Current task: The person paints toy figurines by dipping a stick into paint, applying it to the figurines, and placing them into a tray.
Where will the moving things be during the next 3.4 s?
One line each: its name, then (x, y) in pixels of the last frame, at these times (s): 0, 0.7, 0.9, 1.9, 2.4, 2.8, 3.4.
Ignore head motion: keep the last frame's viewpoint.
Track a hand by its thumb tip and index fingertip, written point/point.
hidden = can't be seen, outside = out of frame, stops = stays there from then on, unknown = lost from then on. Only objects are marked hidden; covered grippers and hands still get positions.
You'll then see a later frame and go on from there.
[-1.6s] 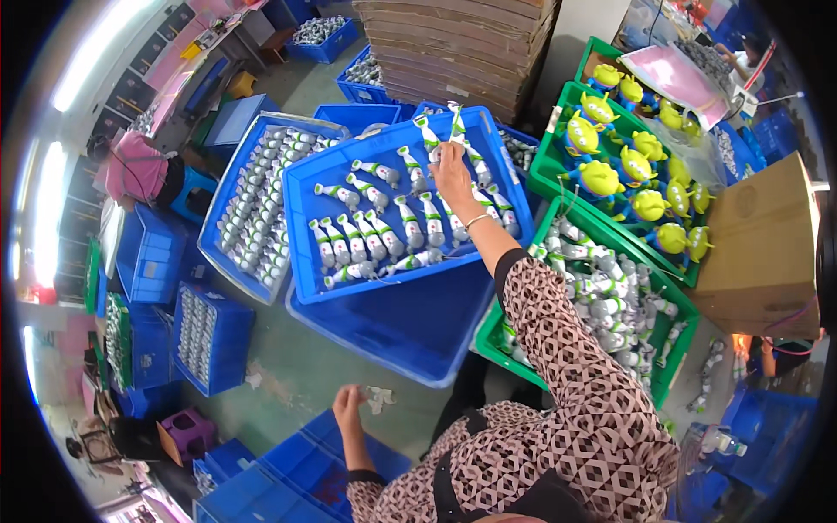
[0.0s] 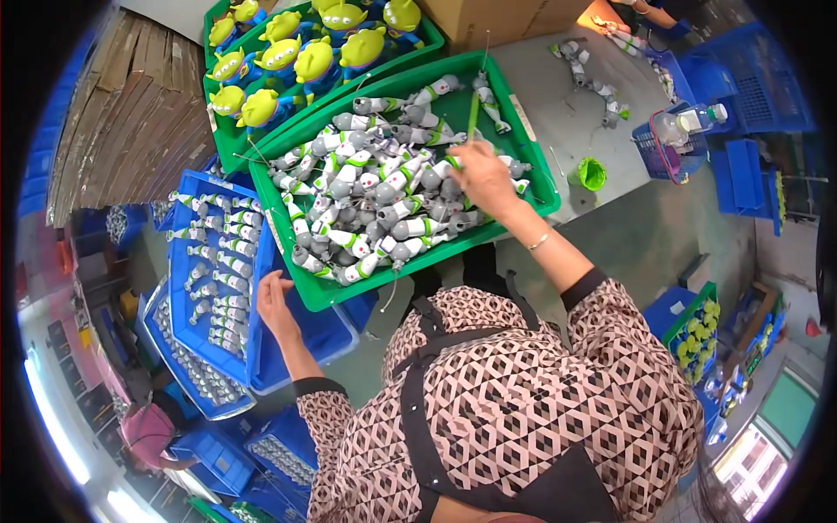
thin paint stick with green tip: (472, 120) (436, 136) (459, 118) (553, 221) (623, 193) (604, 180) (635, 195)
white, green and grey figurine part: (399, 180) (399, 180) (406, 178) (479, 245) (451, 238) (450, 237) (459, 239)
left hand: (279, 279)/(284, 274) (372, 218)/(377, 215) (391, 189)/(398, 189) (468, 194)/(480, 193) (429, 194)/(440, 187) (427, 196)/(437, 188) (436, 196)/(444, 188)
right hand: (461, 174)/(463, 157) (450, 180)/(445, 170) (469, 183)/(464, 157) (531, 261)/(522, 244) (629, 198)/(631, 195) (608, 186)/(611, 184) (635, 192)/(634, 188)

